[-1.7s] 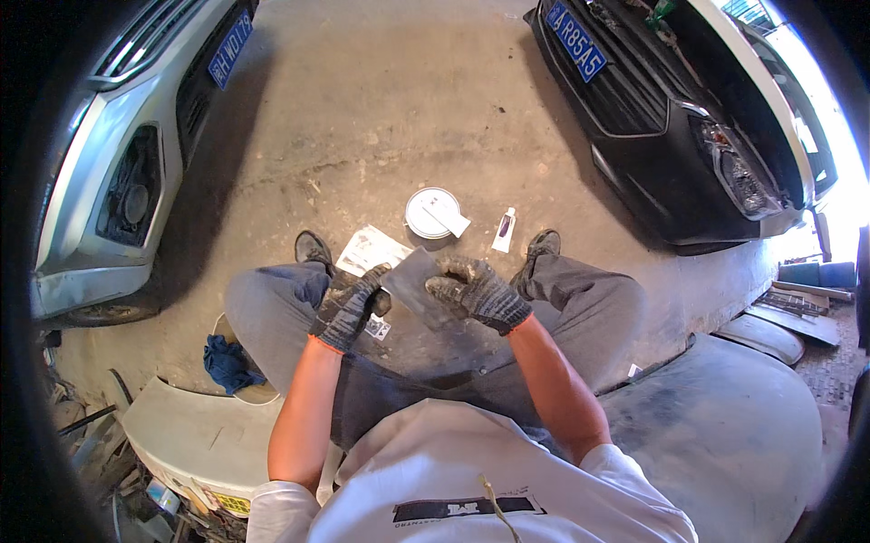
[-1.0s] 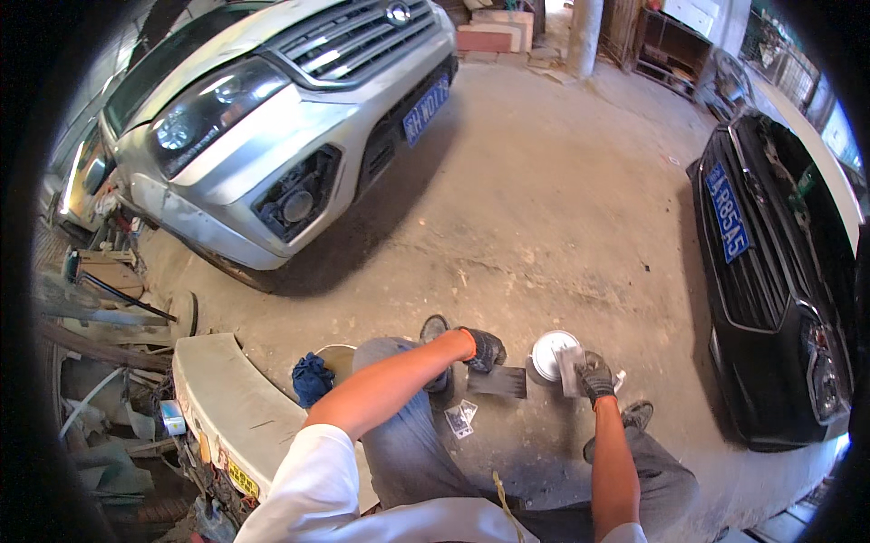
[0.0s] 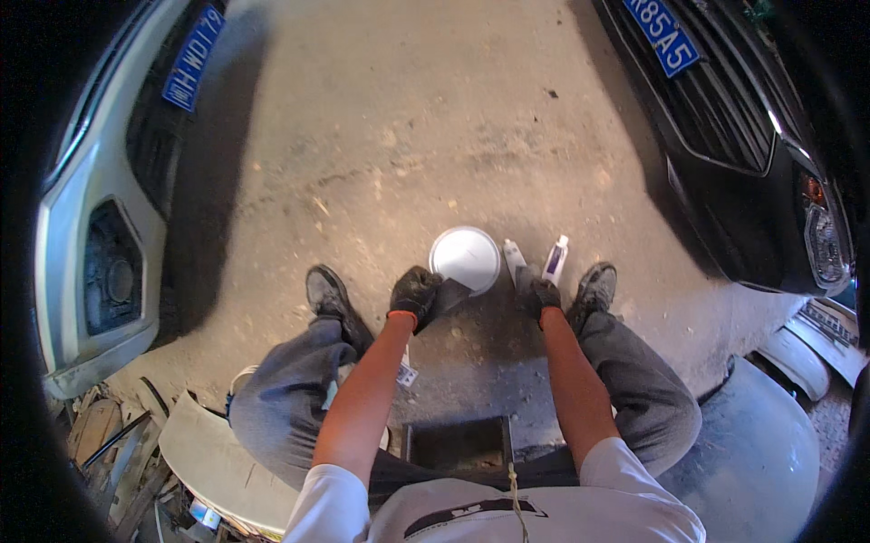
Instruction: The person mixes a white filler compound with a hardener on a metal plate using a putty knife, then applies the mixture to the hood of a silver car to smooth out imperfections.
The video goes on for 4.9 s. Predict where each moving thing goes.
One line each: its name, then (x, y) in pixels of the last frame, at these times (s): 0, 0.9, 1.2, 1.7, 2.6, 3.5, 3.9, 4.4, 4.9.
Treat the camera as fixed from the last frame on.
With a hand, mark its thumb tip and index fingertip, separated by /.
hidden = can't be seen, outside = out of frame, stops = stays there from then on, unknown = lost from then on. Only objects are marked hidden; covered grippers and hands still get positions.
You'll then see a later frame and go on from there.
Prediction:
dark metal mixing plate: (447, 297) (361, 255) (389, 260) (429, 271) (405, 284) (399, 282) (404, 280) (406, 277) (409, 275)
shiny steel putty scraper: (526, 286) (516, 230) (488, 249) hidden hidden hidden hidden hidden hidden
round white can lid: (464, 261) (354, 207) (388, 218) (422, 222) (413, 224) (418, 221) stops
left hand: (437, 279)/(428, 283) (364, 231)/(371, 239) (385, 240)/(397, 250) (445, 259)/(445, 255) (419, 258)/(421, 262) (422, 270)/(422, 270) (422, 272)/(421, 268) (417, 260)/(419, 267) (412, 251)/(421, 261)
right hand: (534, 281)/(534, 285) (527, 238)/(529, 224) (502, 258)/(496, 246) (467, 254)/(471, 247) (444, 257)/(451, 245) (432, 261)/(439, 256) (429, 260)/(436, 258) (430, 258)/(437, 258) (435, 256)/(441, 259)

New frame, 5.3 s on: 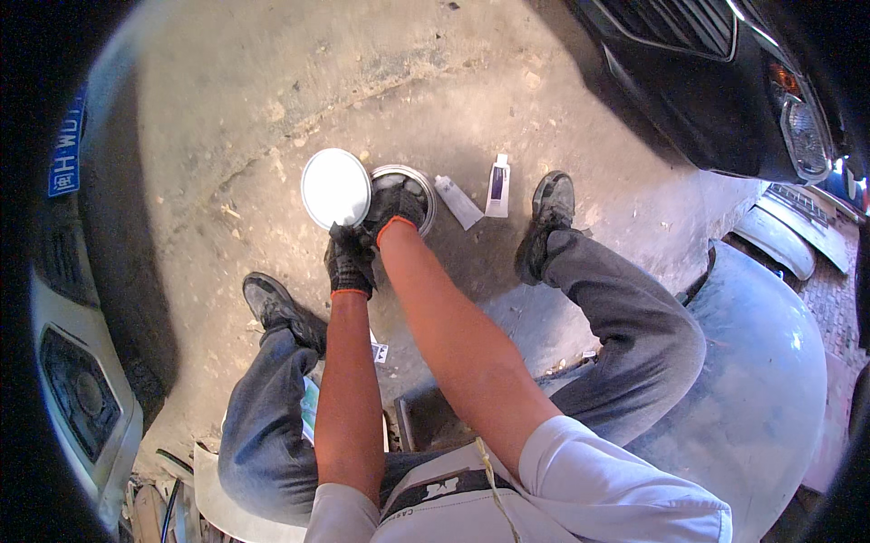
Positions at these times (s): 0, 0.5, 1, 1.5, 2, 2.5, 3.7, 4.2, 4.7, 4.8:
dark metal mixing plate: (345, 244) (308, 258) (316, 278) (395, 247) (380, 231) (340, 367) outside outside (432, 533) (443, 536)
shiny steel putty scraper: hidden (408, 195) (407, 219) (437, 209) (436, 204) (458, 463) (457, 523) outside (404, 512) outside
round white can lid: (336, 189) (275, 226) (278, 256) (380, 213) (389, 206) outside stops
left hand: (330, 219)/(349, 218) (298, 237)/(309, 243) (287, 259)/(311, 262) (373, 234)/(369, 240) (363, 212)/(371, 235) (293, 379)/(302, 366) outside outside outside/(375, 540) outside/(380, 542)
right hand: (372, 216)/(380, 218) (413, 194)/(415, 199) (425, 237)/(401, 216) (485, 246)/(459, 218) (515, 257)/(499, 230) (570, 448)/(571, 467) (555, 473)/outside (509, 473)/(513, 541) (466, 476)/(447, 506) (452, 517)/outside

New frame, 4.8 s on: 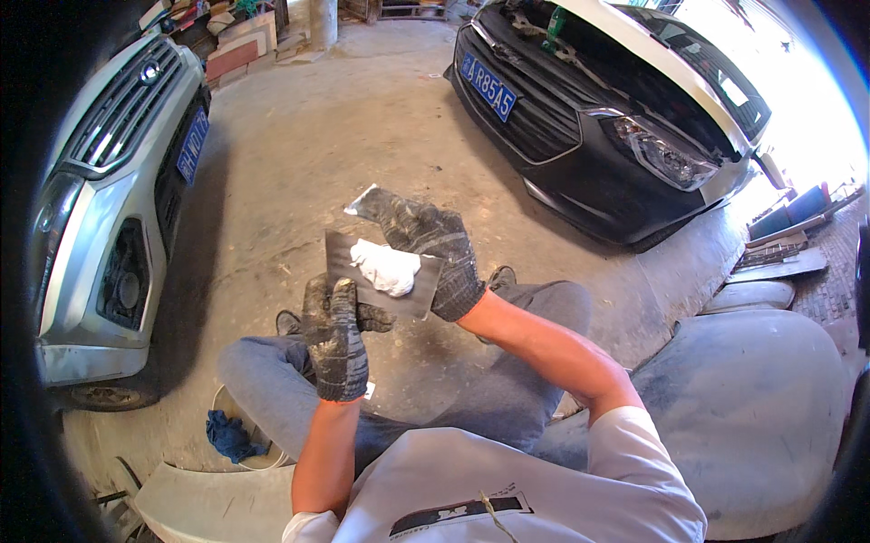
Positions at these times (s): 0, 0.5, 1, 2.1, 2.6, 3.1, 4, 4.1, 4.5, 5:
dark metal mixing plate: (382, 274) (353, 271) (343, 265) (366, 267) (397, 294) (407, 297) (349, 275) (343, 270) (373, 293) (344, 278)
shiny steel putty scraper: (374, 206) (420, 199) (385, 251) (448, 247) (434, 285) (442, 286) (402, 282) (408, 290) (402, 264) (422, 263)
left hand: (345, 287)/(347, 285) (317, 285)/(322, 282) (310, 275)/(314, 273) (325, 274)/(330, 270) (361, 290)/(368, 288) (372, 288)/(377, 287) (316, 280)/(319, 279) (310, 279)/(313, 281) (340, 295)/(343, 293) (312, 285)/(313, 283)
right hand: (390, 250)/(379, 206) (446, 226)/(441, 206) (426, 278)/(413, 255) (450, 265)/(435, 254) (409, 297)/(390, 276) (419, 289)/(405, 281) (427, 297)/(425, 284) (427, 290)/(423, 279) (431, 284)/(428, 278) (440, 278)/(437, 272)

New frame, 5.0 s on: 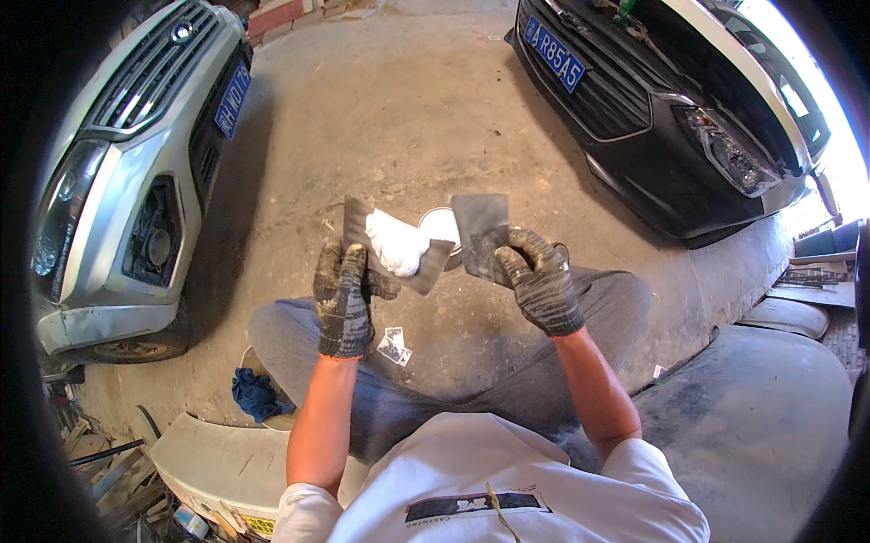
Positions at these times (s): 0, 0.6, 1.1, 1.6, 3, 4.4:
dark metal mixing plate: (396, 246) (388, 246) (394, 249) (394, 246) (453, 287) (388, 192)
shiny steel putty scraper: (483, 236) (489, 244) (463, 246) (447, 276) (468, 247) (342, 166)
left hand: (360, 251)/(361, 249) (357, 257)/(364, 260) (369, 259)/(371, 259) (366, 258)/(366, 257) (412, 275)/(422, 260) (364, 185)/(364, 192)
right hand: (501, 256)/(498, 247) (502, 258)/(502, 251) (473, 267)/(478, 262) (486, 291)/(461, 270) (468, 269)/(456, 246) (481, 262)/(494, 250)

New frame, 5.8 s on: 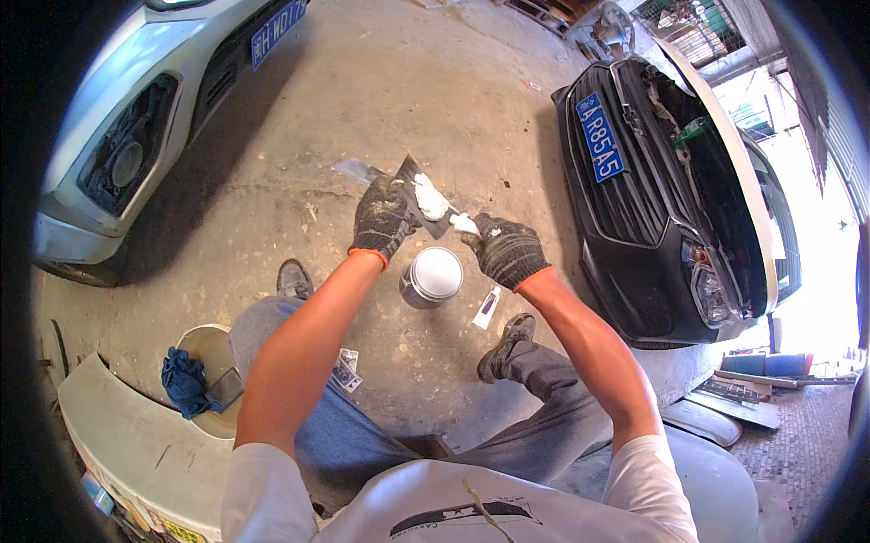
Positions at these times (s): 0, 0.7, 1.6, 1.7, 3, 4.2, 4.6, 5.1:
dark metal mixing plate: (424, 197) (426, 198) (424, 200) (424, 200) (409, 195) (505, 388) (500, 409) (407, 311)
shiny steel putty scraper: (359, 172) (362, 173) (362, 174) (362, 174) (344, 169) (469, 298) (471, 311) (493, 361)
plain white hardener tube: (466, 225) (462, 222) (461, 227) (462, 227) (472, 232) hidden hidden (521, 320)
left hand: (401, 182)/(404, 188) (404, 182)/(405, 191) (401, 184)/(401, 192) (401, 185)/(401, 193) (394, 186)/(390, 190) (478, 363)/(479, 361) (466, 391)/(466, 383) (370, 332)/(376, 314)
right hand: (466, 238)/(477, 230) (464, 235)/(472, 232) (464, 239)/(471, 235) (465, 239)/(471, 235) (461, 244)/(471, 239) (498, 312)/(482, 299) (500, 332)/(492, 315) (502, 370)/(501, 355)

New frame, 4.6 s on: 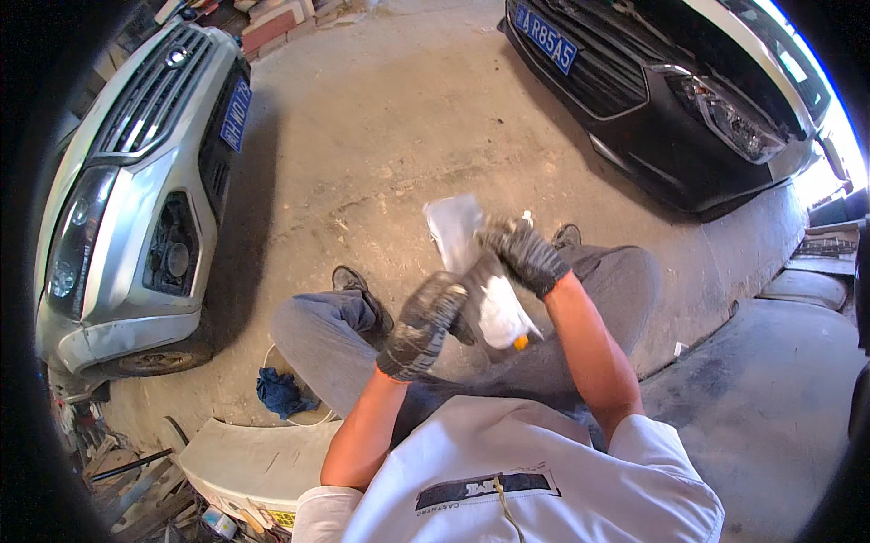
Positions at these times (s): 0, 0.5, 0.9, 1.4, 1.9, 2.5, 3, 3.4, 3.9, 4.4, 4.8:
dark metal mixing plate: (499, 307) (383, 251) (386, 252) (390, 249) (406, 256) (420, 280) (402, 265) (348, 275) (357, 286) (356, 244) (355, 238)
shiny steel putty scraper: (457, 233) (484, 266) (459, 272) (462, 264) (452, 272) (478, 198) (452, 256) (444, 224) (398, 263) (442, 250) (440, 252)
left hand: (452, 297)/(458, 292) (358, 276)/(362, 263) (366, 279)/(362, 261) (367, 274)/(372, 258) (394, 285)/(394, 268) (393, 294)/(393, 288) (357, 269)/(364, 270) (345, 272)/(368, 257) (362, 259)/(389, 266) (326, 251)/(334, 246) (314, 253)/(325, 252)
right hand: (492, 240)/(479, 229) (495, 271)/(492, 259) (474, 267)/(473, 267) (476, 260)/(479, 266) (464, 263)/(469, 267) (485, 211)/(480, 207) (476, 273)/(467, 257) (464, 217)/(461, 225) (415, 253)/(415, 257) (461, 246)/(457, 250) (456, 253)/(457, 258)

